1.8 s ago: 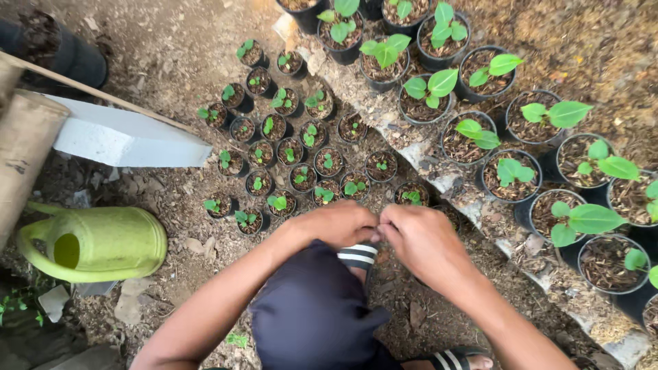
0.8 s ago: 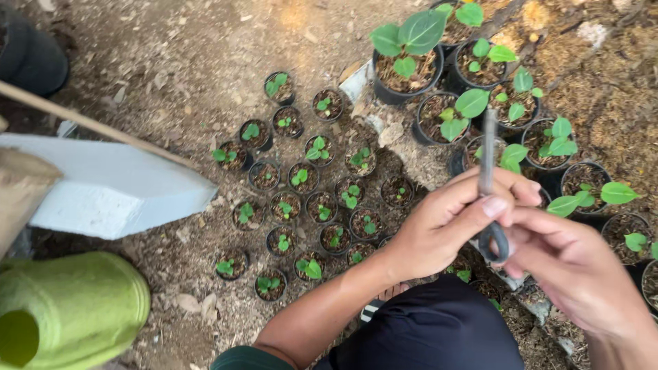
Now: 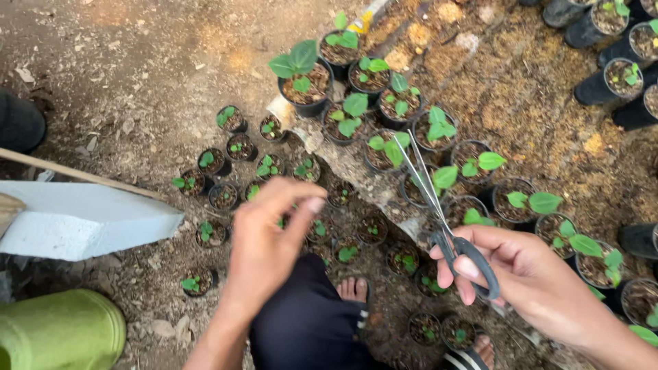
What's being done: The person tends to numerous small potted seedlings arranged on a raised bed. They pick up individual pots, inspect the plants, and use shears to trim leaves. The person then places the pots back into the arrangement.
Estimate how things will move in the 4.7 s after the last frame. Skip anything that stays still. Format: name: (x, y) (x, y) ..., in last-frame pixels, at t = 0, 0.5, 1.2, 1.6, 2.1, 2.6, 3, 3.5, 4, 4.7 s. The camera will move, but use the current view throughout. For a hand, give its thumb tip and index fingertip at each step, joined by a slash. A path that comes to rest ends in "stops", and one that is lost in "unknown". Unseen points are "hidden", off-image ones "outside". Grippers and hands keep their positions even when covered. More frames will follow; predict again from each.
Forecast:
scissors with dark handles: (445, 228) (385, 212) (393, 212) (472, 218) outside outside outside outside outside (641, 224)
small black pot with three-leaf seedling: (268, 169) (268, 169) (272, 166) (281, 161) (574, 210) (604, 219) (601, 209) (616, 205) (614, 199) (563, 231)
left hand: (317, 203)/(318, 197) (268, 177)/(253, 161) (286, 179)/(253, 141) (296, 188)/(259, 125) (565, 266)/(601, 98) (620, 281)/outside (586, 268)/(608, 149) (556, 256)/(591, 151) (549, 281)/(559, 186) (567, 284)/(593, 157)
right hand: (459, 255)/(443, 256) (392, 235)/(386, 238) (405, 234)/(398, 232) (478, 250)/(473, 237) (609, 239)/(606, 224) (647, 231)/(622, 228) outside/(647, 236) outside/(649, 238) outside/(644, 241) (610, 248)/(604, 236)

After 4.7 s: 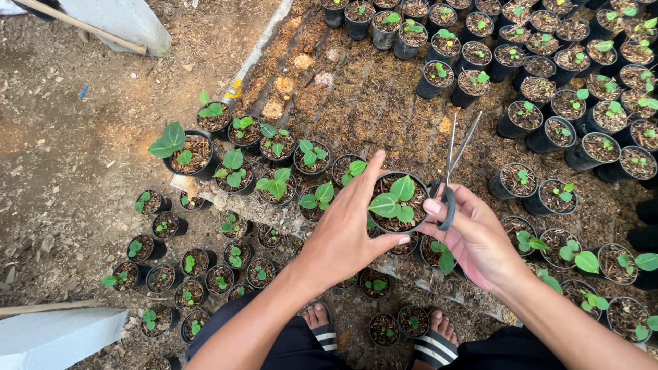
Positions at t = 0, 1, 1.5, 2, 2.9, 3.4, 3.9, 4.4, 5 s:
scissors with dark handles: (447, 179) (398, 180) (308, 99) (274, 64) (275, 80) (290, 75) (312, 113) (317, 191) (292, 245)
small black pot with three-leaf seedling: (398, 203) (362, 189) (276, 109) (242, 71) (243, 89) (238, 89) (227, 91) (227, 91) hidden
left hand: (407, 243)/(377, 148) (381, 224)/(351, 157) (289, 136)/(269, 85) (248, 91)/(230, 47) (245, 108)/(235, 72) (239, 98)/(214, 50) (208, 93)/(209, 95) (238, 200)/(235, 195) (150, 300)/(145, 298)
right hand: (434, 204)/(435, 196) (398, 200)/(391, 198) (307, 117)/(304, 127) (270, 76)/(276, 88) (272, 96)/(278, 102) (286, 92)/(291, 99) (313, 131)/(318, 137) (331, 206)/(328, 210) (305, 253)/(301, 253)

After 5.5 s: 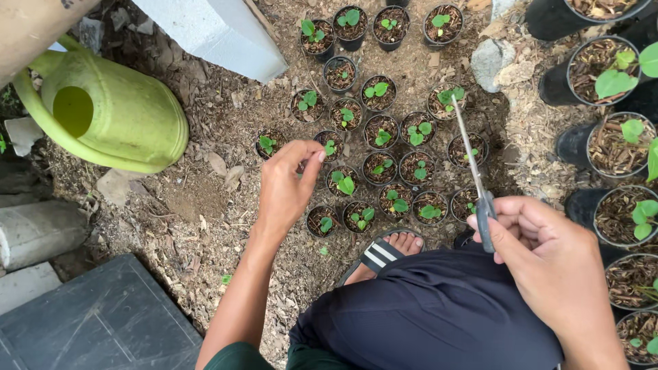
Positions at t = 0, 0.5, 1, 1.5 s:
scissors with dark handles: (481, 193) (464, 193) (462, 195) (538, 202)
left hand: (319, 154)/(320, 149) (336, 200)/(332, 162) (345, 203)/(340, 160) (349, 200)/(332, 143)
right hand: (487, 225)/(480, 215) (473, 228)/(467, 217) (468, 229)/(465, 219) (542, 234)/(535, 221)

